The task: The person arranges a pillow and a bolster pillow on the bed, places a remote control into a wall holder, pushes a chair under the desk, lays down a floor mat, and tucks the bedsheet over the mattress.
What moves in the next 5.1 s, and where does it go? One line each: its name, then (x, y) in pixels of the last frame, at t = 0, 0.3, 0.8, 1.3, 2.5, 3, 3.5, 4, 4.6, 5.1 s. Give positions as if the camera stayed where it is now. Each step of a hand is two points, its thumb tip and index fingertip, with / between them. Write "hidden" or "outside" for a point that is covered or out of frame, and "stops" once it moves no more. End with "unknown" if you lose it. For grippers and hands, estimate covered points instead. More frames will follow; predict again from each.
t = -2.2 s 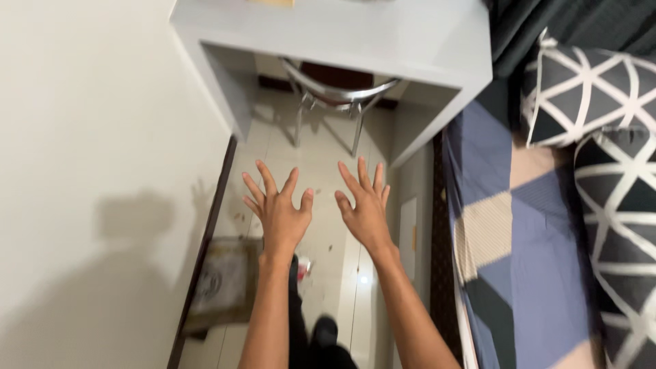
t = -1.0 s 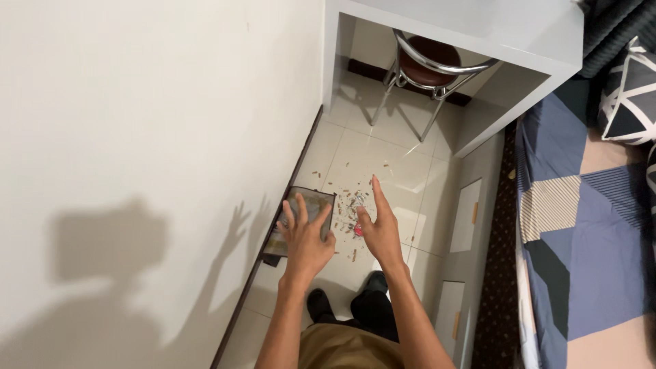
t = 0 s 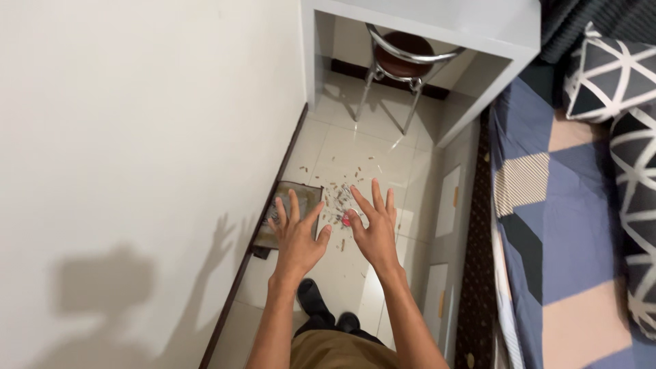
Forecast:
grey floor mat with gold border: (285, 213) (285, 213) (285, 213) (285, 213) (285, 213) (285, 213) (285, 213) (285, 213) (288, 230) (249, 226)
left hand: (330, 230)/(323, 205) (338, 265)/(331, 237) (340, 280)/(333, 252) (328, 281)/(323, 254) (279, 263)/(279, 248) (259, 254)/(258, 245) (238, 239)/(249, 237) (251, 238)/(253, 240) (271, 247)/(277, 250) (235, 246)/(238, 246)
right hand: (348, 213)/(351, 191) (350, 247)/(350, 225) (362, 262)/(361, 238) (348, 260)/(348, 239) (309, 259)/(309, 242) (289, 253)/(287, 241) (275, 255)/(279, 250) (280, 275)/(281, 269) (282, 281)/(278, 276) (267, 278)/(263, 273)

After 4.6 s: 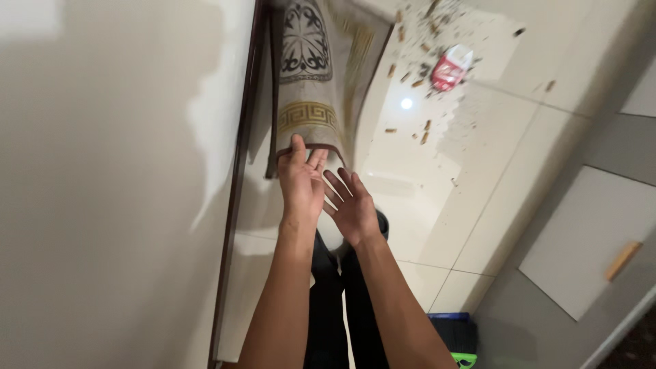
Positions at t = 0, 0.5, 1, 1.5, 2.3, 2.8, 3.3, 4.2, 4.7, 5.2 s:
left hand: (292, 139)/(305, 133) (220, 212)/(232, 196) (209, 264)/(234, 215) (279, 285)/(302, 221) unknown
right hand: (356, 174)/(338, 168) (338, 200)/(322, 197) (449, 153)/(423, 153) outside/(653, 127) unknown

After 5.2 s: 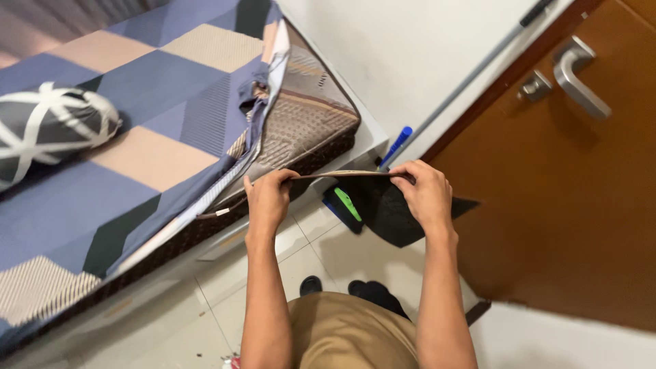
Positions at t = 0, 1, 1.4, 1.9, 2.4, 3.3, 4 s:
grey floor mat with gold border: (359, 187) (385, 225) (418, 276) (427, 313) (420, 294) (392, 254) (392, 254)
left hand: (289, 181)/(296, 176) (354, 220)/(360, 219) (402, 277)/(408, 275) (419, 306)/(424, 304) (410, 285)/(415, 286) (371, 277)/(375, 273) (377, 283)/(386, 271)
right hand: (393, 178)/(395, 169) (456, 273)/(455, 265) (498, 345)/(502, 334) outside (468, 340)/(467, 333) (415, 299)/(413, 294) (383, 288)/(388, 274)

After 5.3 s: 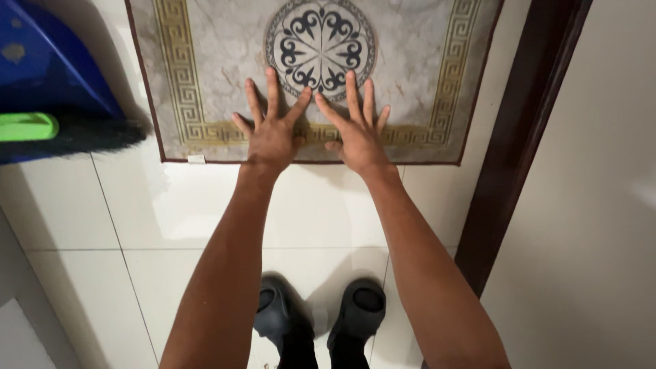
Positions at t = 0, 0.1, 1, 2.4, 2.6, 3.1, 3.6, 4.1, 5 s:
left hand: (300, 143)/(311, 92) (298, 144)/(309, 93) (282, 115)/(274, 11) unknown
right hand: (331, 150)/(315, 98) (329, 148)/(313, 98) (324, 87)/outside unknown

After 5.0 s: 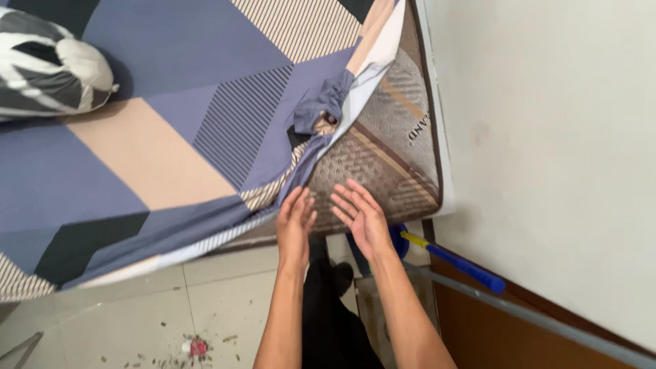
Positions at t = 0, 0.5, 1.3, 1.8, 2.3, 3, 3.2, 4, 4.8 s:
blue geometric patterned bedsheet: (164, 128) (164, 128) (207, 145) (235, 148) (260, 156) (276, 161) (279, 163) (272, 166) (258, 176)
left hand: (300, 203)/(300, 190) (298, 190)/(308, 184) (309, 207)/(320, 200) (321, 223)/(331, 214) (331, 227)/(336, 221) (332, 227)/(334, 223) (331, 222)/(335, 220) (339, 224)/(344, 219) (334, 225)/(346, 220)
right hand: (355, 193)/(347, 180) (345, 160)/(336, 151) (358, 143)/(347, 133) (404, 152)/(393, 150) (412, 180)/(417, 179) (407, 195)/(409, 192) (407, 188)/(401, 186) (403, 204)/(405, 200) (392, 210)/(402, 201)

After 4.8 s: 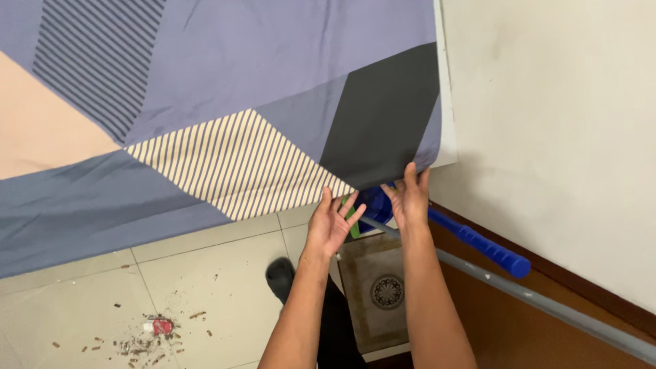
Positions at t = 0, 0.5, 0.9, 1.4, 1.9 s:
blue geometric patterned bedsheet: (205, 113) (185, 45) stops
left hand: (324, 187)/(339, 182) (282, 228)/(293, 205) (251, 319)/(267, 270) outside/(501, 297) (654, 302)/(621, 244)
right hand: (412, 163)/(422, 154) (395, 212)/(371, 191) (448, 283)/(408, 243) outside outside

